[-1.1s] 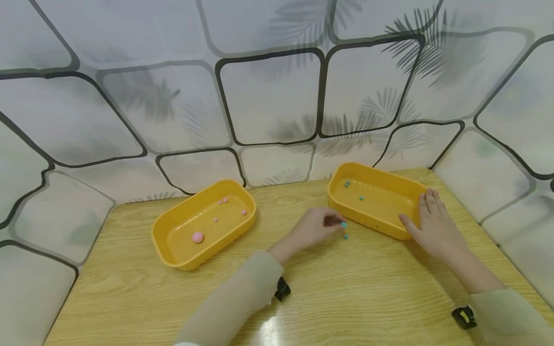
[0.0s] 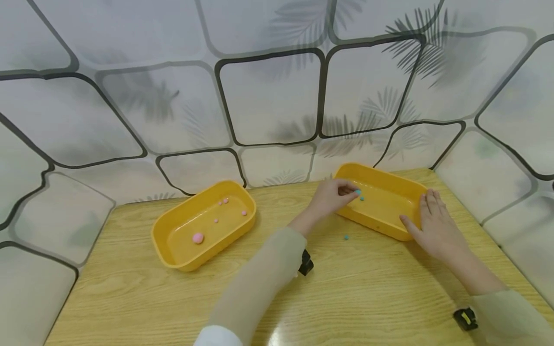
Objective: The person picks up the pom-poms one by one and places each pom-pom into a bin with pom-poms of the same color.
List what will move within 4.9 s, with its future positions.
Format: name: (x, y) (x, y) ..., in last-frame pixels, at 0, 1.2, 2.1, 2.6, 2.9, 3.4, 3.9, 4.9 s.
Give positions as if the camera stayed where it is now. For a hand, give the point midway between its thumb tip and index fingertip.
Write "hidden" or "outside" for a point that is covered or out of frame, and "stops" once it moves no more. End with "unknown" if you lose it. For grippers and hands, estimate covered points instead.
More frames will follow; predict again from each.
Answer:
left hand: (359, 193) (353, 187) (349, 191) (344, 202) (344, 210) (344, 221) (347, 233) (348, 239)

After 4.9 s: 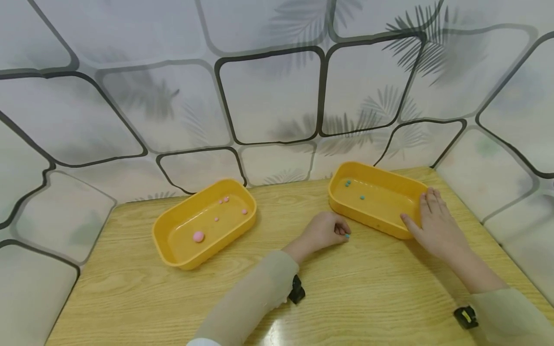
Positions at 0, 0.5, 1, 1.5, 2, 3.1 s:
left hand: (349, 237) (349, 233) (351, 226) (358, 211) (355, 190) (350, 183)

